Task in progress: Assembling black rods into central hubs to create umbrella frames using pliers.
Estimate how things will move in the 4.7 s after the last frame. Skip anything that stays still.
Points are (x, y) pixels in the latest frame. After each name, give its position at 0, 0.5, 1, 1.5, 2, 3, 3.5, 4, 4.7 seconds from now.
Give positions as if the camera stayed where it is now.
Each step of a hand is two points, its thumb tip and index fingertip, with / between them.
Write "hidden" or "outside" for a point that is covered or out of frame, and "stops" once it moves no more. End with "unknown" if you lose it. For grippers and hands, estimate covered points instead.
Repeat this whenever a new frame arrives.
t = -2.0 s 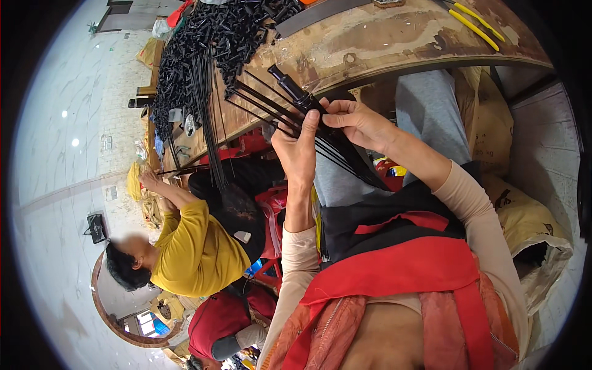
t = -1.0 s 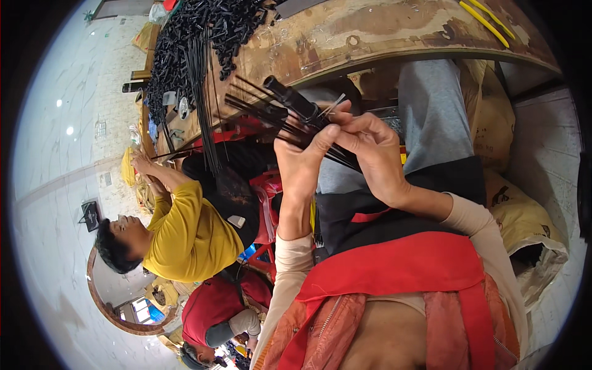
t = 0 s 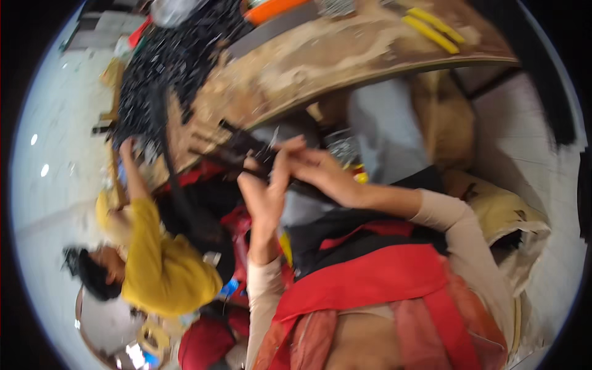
black umbrella rib bundle with hub: (259, 165) (293, 136) (285, 146) (298, 167) (296, 162) (283, 161) (285, 160) (289, 158) (282, 156)
yellow-handled pliers: (424, 24) (406, 11) (347, 155) (364, 188) (360, 190) (341, 161) (341, 170) (340, 175) (338, 148)
left hand: (284, 150)/(296, 143) (317, 139)/(312, 122) (304, 153)/(319, 130) (322, 181)/(333, 146) (319, 177)/(334, 148) (307, 173)/(324, 146) (303, 167)/(312, 169) (312, 165)/(313, 159) (302, 154)/(304, 152)
right hand: (292, 167)/(280, 162) (410, 21)/(419, 10) (357, 162)/(340, 141) (374, 211)/(366, 181) (379, 224)/(377, 210) (372, 193)/(367, 172) (349, 176)/(376, 178) (345, 179)/(375, 180) (372, 141)/(331, 124)

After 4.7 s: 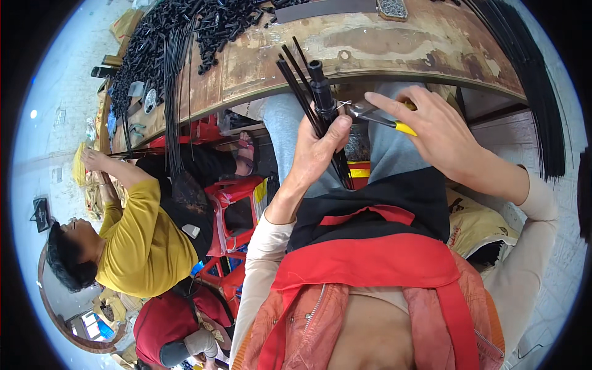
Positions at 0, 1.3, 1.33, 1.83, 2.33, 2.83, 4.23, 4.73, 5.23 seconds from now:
black umbrella rib bundle with hub: (323, 115) (338, 122) (338, 119) (328, 112) (330, 106) (325, 108) (323, 82) (324, 88) (317, 107)
yellow-handled pliers: (387, 117) (402, 144) (402, 139) (393, 136) (394, 131) (391, 124) (391, 12) outside (402, 51)
left hand: (346, 116)/(343, 117) (356, 124)/(351, 127) (356, 124)/(352, 126) (353, 118)/(354, 94) (354, 110)/(364, 99) (355, 117)/(364, 104) (324, 72)/(343, 73) (329, 85)/(350, 83) (320, 105)/(344, 89)
right hand: (408, 123)/(379, 98) (418, 172)/(408, 145) (415, 163)/(409, 132) (399, 165)/(395, 139) (403, 158)/(399, 143) (403, 144)/(396, 127) (411, 14)/(403, 6) outside (367, 76)/(366, 70)

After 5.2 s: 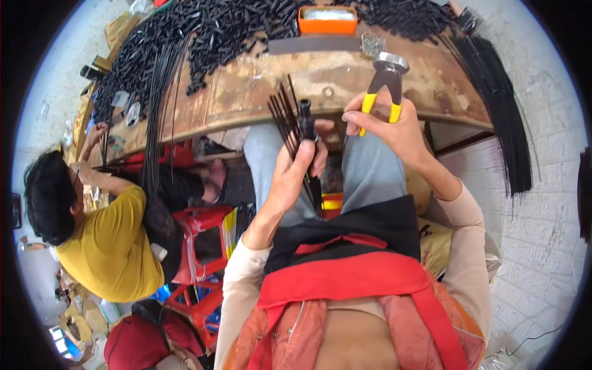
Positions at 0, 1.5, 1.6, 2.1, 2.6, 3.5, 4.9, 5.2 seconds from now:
black umbrella rib bundle with hub: (303, 141) (303, 157) (301, 158) (298, 159) (298, 150) (309, 163) (403, 138) (400, 175)
yellow-handled pliers: (384, 92) (354, 133) (352, 134) (352, 138) (370, 173) (370, 181) (387, 85) (387, 85)
left hand: (308, 139)/(328, 125) (298, 162)/(327, 130) (295, 161)/(324, 131) (299, 163)/(318, 130) (297, 152)/(329, 137) (301, 165)/(332, 160) (273, 133)/(302, 122) (321, 173)/(336, 182)
right hand: (351, 114)/(350, 109) (331, 154)/(324, 153) (328, 156)/(321, 153) (323, 160)/(318, 148) (363, 177)/(367, 179) (368, 194)/(376, 205) (459, 144)/(470, 129) (429, 193)/(439, 166)

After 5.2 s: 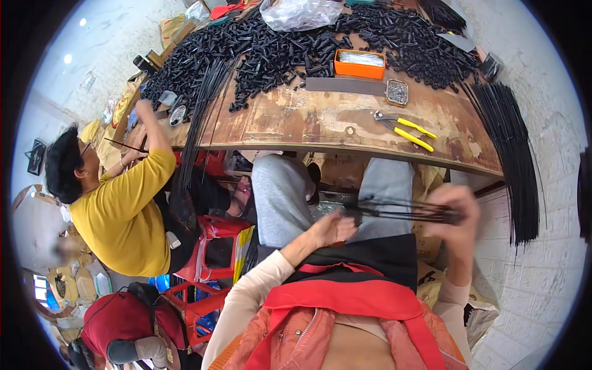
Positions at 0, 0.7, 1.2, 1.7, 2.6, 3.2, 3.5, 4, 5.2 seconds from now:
black umbrella rib bundle with hub: (405, 211) (351, 197) (348, 195) (346, 204) (346, 201) (320, 175) (308, 171) (309, 176) (355, 186)
small black plastic hub cap: hidden hidden hidden hidden hidden hidden hidden (310, 66) (370, 144)
left hand: (337, 203)/(349, 213) (350, 188)/(346, 177) (350, 186)/(340, 181) (346, 187)/(339, 181) (346, 191)/(346, 181) (317, 161)/(313, 158) (304, 160)/(295, 160) (307, 163)/(299, 162) (363, 165)/(368, 152)
right hand: (423, 223)/(434, 199) (355, 188)/(357, 174) (354, 186)/(370, 178) (358, 198)/(367, 183) (356, 182)/(360, 172) (329, 127)/(329, 131) (325, 72)/(323, 71) (315, 74)/(312, 67) (381, 142)/(375, 138)

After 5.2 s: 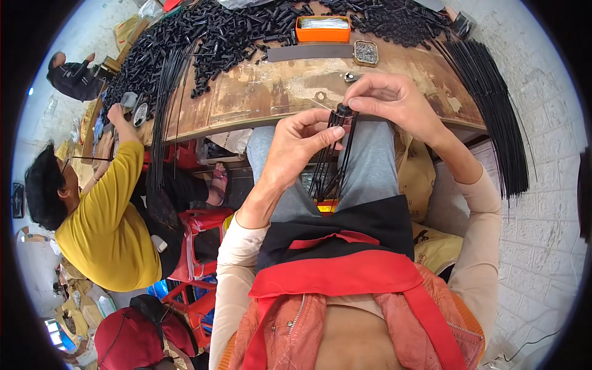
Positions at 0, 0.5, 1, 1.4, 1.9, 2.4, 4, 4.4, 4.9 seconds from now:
black umbrella rib bundle with hub: (333, 155) (333, 153) (342, 152) (341, 157) (334, 172) (298, 162) (282, 129) (302, 141) (305, 153)
yellow-handled pliers: (363, 81) (363, 81) (363, 81) (363, 81) (363, 81) (363, 81) (363, 81) (378, 92) (367, 121)
small black plastic hub cap: (344, 109) (345, 106) (357, 112) (354, 116) (347, 131) (279, 111) (259, 90) (295, 105) (289, 115)
left hand: (339, 132)/(342, 118) (343, 127)/(342, 119) (345, 126)/(348, 118) (342, 131)/(345, 122) (333, 140)/(339, 134) (299, 128)/(282, 115) (268, 93)/(272, 80) (304, 108)/(305, 106) (302, 116)/(302, 98)
right hand: (356, 105)/(348, 102) (348, 117)/(345, 101) (363, 123)/(360, 105) (361, 127)/(356, 107) (354, 141)/(346, 123) (317, 120)/(314, 94) (318, 135)/(324, 134) (383, 109)/(391, 87) (357, 122)/(354, 125)

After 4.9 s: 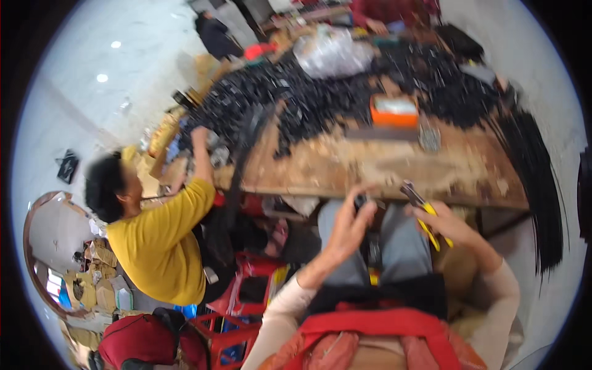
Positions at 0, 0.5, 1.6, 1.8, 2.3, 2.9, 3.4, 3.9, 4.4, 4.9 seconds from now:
black umbrella rib bundle with hub: (370, 236) (362, 256) (369, 261) (367, 260) (367, 257) (370, 250) (369, 254) (360, 257) (364, 214) (373, 229)
yellow-handled pliers: (425, 213) (400, 231) (405, 263) (406, 263) (408, 266) (410, 250) (403, 254) (394, 261) (422, 143) (420, 139)
small black plastic hub cap: (362, 201) (359, 233) (365, 243) (361, 240) (364, 234) (365, 225) (364, 233) (354, 239) (360, 201) (376, 211)
left hand: (373, 204)/(373, 186) (374, 240)/(378, 209) (385, 257)/(391, 231) (376, 254)/(387, 229) (375, 244)/(387, 219) (380, 242)/(391, 219) (376, 244)/(384, 230) (364, 249)/(368, 239) (358, 201)/(375, 188) (379, 211)/(393, 203)
right hand: (417, 211)/(413, 212) (414, 225)/(391, 203) (404, 285)/(410, 257) (414, 274)/(415, 253) (412, 288)/(410, 267) (411, 262)/(414, 239) (402, 258)/(407, 254) (395, 269)/(410, 272) (440, 148)/(435, 140) (433, 143)/(430, 137)

